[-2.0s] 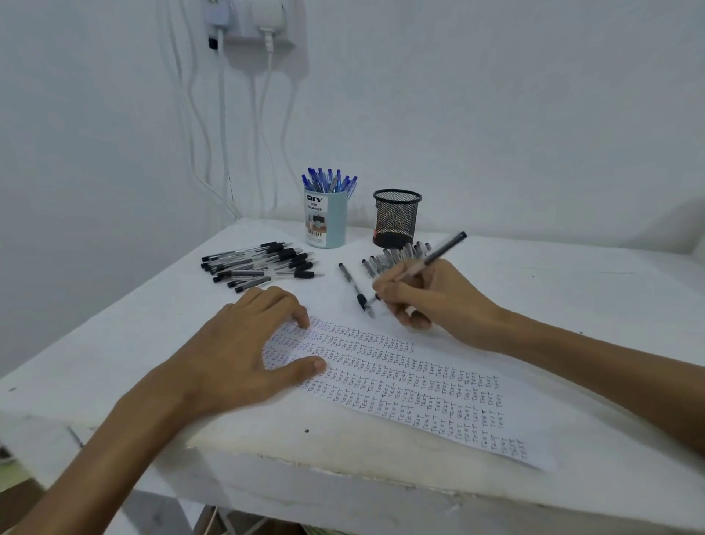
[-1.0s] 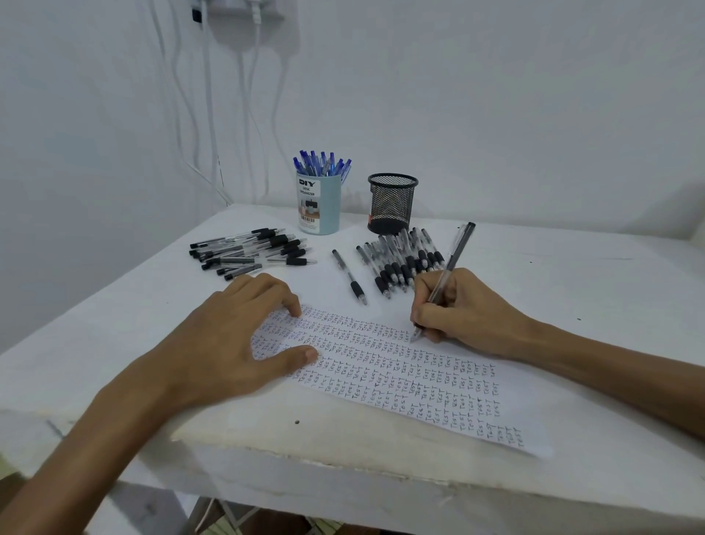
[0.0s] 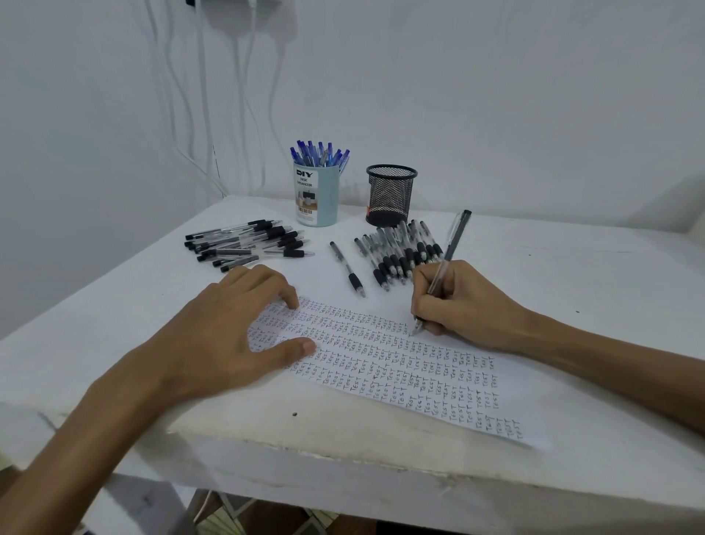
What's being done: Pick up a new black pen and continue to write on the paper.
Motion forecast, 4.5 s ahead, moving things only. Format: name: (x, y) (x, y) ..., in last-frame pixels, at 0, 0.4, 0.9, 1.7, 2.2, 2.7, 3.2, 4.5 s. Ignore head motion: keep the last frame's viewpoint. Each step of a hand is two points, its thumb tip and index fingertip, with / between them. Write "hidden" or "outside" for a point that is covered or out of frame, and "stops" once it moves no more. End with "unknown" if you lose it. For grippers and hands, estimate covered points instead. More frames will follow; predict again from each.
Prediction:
black pen with clear barrel: (443, 269) (443, 270) (442, 268) (454, 254) (410, 232) (361, 262) stops
black pen with clear barrel: (281, 253) (281, 253) (281, 253) (281, 253) (281, 253) (281, 253) (281, 253) (390, 239)
right hand: (414, 305)/(425, 314) (415, 304)/(428, 312) (414, 300)/(425, 308) (424, 258)/(426, 284) (399, 224)/(388, 235) (338, 241)/(375, 249) (309, 252)/(317, 235) (385, 203)/(354, 246)

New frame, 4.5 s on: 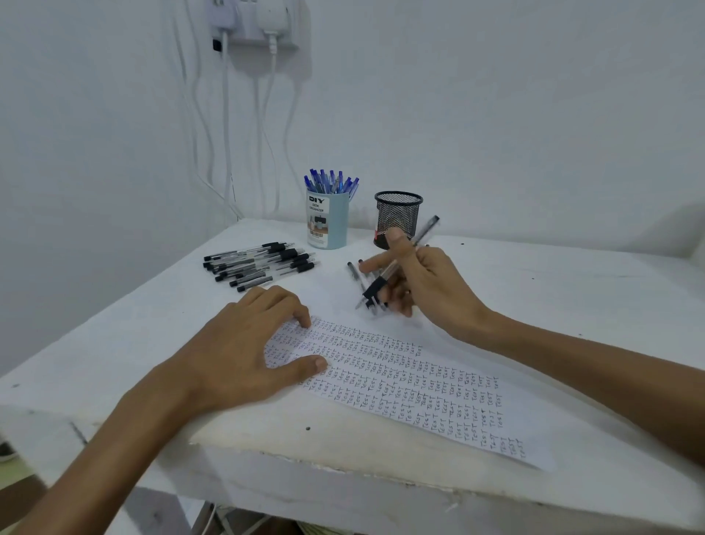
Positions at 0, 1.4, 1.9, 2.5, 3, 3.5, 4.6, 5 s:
black pen with clear barrel: (398, 263) (453, 291) (453, 291) (453, 288) (462, 278) (428, 270) hidden hidden
right hand: (393, 230)/(364, 269) (421, 328)/(431, 336) (423, 326)/(433, 333) (421, 322)/(433, 331) (430, 298)/(443, 313) (416, 243)/(405, 273) (315, 249)/(318, 246) (285, 269)/(289, 263)

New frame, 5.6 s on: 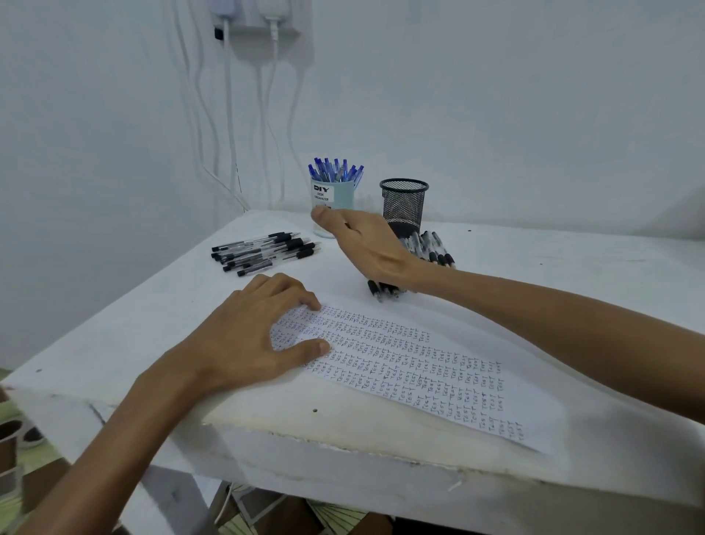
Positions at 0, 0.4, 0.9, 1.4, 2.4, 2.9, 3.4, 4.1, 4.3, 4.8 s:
black pen with clear barrel: (366, 244) (436, 233) (463, 278) (468, 280) (465, 281) (464, 278) (467, 276) (451, 264) (431, 262) (389, 233)
left hand: (327, 342)/(321, 312) (377, 340)/(358, 315) (417, 356)/(387, 313) (418, 354)/(386, 310) (418, 356)/(387, 311) (417, 356)/(387, 311) (418, 356)/(387, 311) (328, 309)/(331, 296) (309, 293)/(319, 291) (287, 253)/(279, 248)
right hand: (315, 207)/(349, 243) (425, 202)/(397, 249) (427, 287)/(428, 309) (438, 315)/(443, 320) (436, 315)/(445, 320) (436, 314)/(443, 319) (438, 312)/(446, 316) (427, 242)/(424, 264) (419, 230)/(420, 261) (366, 243)/(408, 242)

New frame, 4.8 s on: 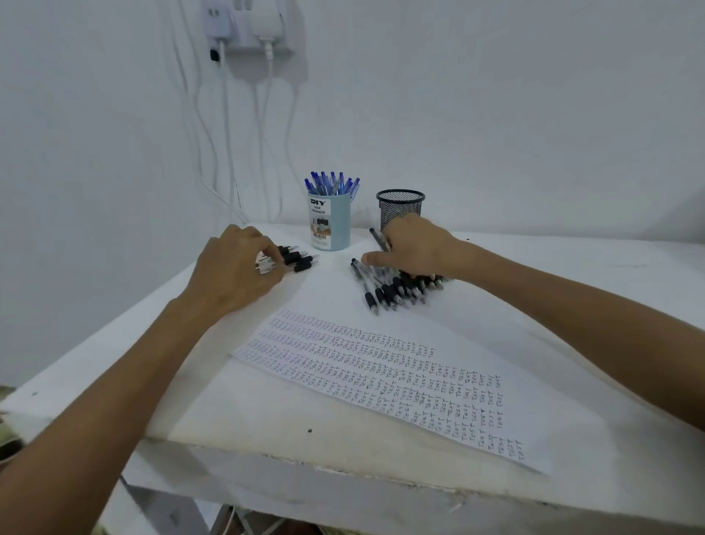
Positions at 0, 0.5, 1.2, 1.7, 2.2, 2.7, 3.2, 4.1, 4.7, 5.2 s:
black pen with clear barrel: (280, 271) (280, 273) (317, 259) (359, 251) (452, 260) (469, 285) (472, 293) (470, 293) (469, 292) (469, 288)
left hand: (284, 268)/(276, 263) (271, 276)/(270, 277) (315, 262)/(314, 253) (311, 253)/(332, 256) (393, 321)/(381, 313) (425, 368)/(391, 340) stops
right hand: (362, 256)/(404, 254) (371, 245)/(395, 256) (333, 255)/(326, 253) (332, 249)/(380, 258) (427, 248)/(438, 261) (430, 296)/(431, 308) (435, 330)/(445, 336) (434, 333)/(445, 338) (435, 330)/(446, 335) (438, 318)/(451, 329)

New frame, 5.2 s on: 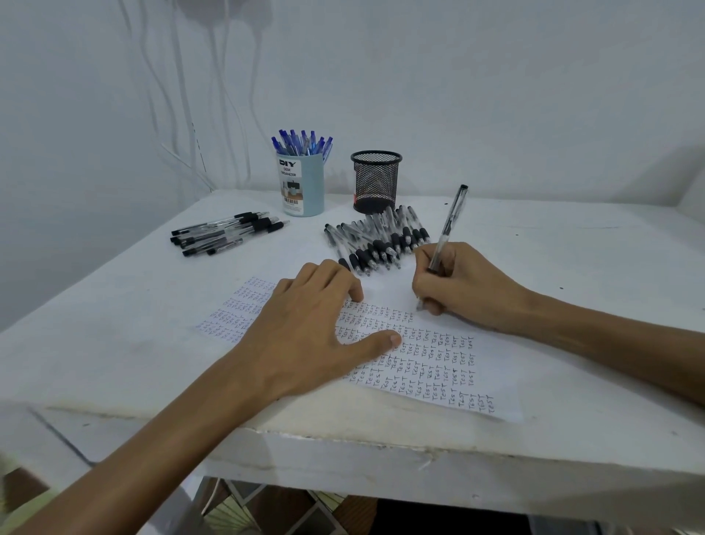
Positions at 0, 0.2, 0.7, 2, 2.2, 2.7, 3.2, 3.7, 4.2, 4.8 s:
black pen with clear barrel: (443, 245) (451, 237) (441, 260) hidden hidden hidden hidden hidden hidden hidden
black pen with clear barrel: hidden hidden hidden hidden (246, 225) (297, 210) (393, 213) (450, 250) (455, 256) (455, 259)
left hand: (397, 336)/(364, 305) (369, 321)/(354, 300) (279, 306)/(288, 287) (282, 297)/(278, 287) (281, 296)/(278, 286) (280, 298)/(278, 286) (283, 308)/(280, 287) (362, 325)/(351, 298) (393, 331)/(404, 319) (392, 331)/(407, 319)
right hand: (413, 281)/(426, 292) (421, 231)/(424, 270) (431, 227)/(421, 258) (256, 223)/(246, 213) (255, 226)/(254, 224) (279, 210)/(330, 216) (376, 199)/(379, 234) (413, 269)/(416, 279) (420, 297)/(428, 305) (418, 298)/(427, 306)

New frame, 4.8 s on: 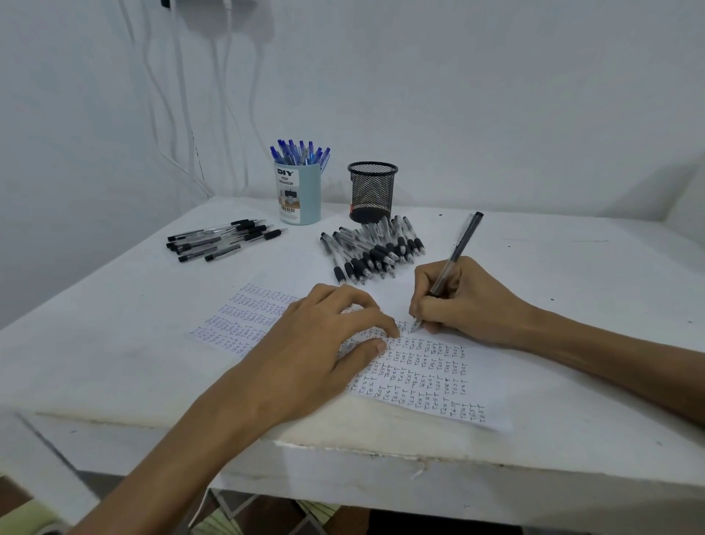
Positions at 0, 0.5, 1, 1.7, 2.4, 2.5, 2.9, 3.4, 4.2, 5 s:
black pen with clear barrel: (448, 269) (446, 268) (447, 266) (447, 266) (439, 242) (433, 232) (395, 215) hidden hidden hidden
black pen with clear barrel: (245, 246) (245, 246) (245, 246) (245, 246) (245, 246) (245, 246) (245, 246) (245, 246) (249, 245) (331, 179)
left hand: (386, 339)/(400, 328) (386, 339)/(402, 328) (386, 339)/(400, 328) (386, 338)/(401, 329) (341, 327)/(350, 311) (312, 315)/(322, 303) (246, 296)/(256, 284) (241, 294)/(243, 280) (233, 286)/(232, 278) (249, 290)/(244, 278)
right hand: (412, 307)/(420, 315) (413, 304)/(421, 312) (413, 302)/(421, 311) (416, 301)/(422, 310) (412, 239)/(406, 255) (406, 221)/(405, 234) (366, 214)/(390, 225) (334, 210)/(356, 209) (252, 240)/(252, 235) (314, 178)/(321, 210)

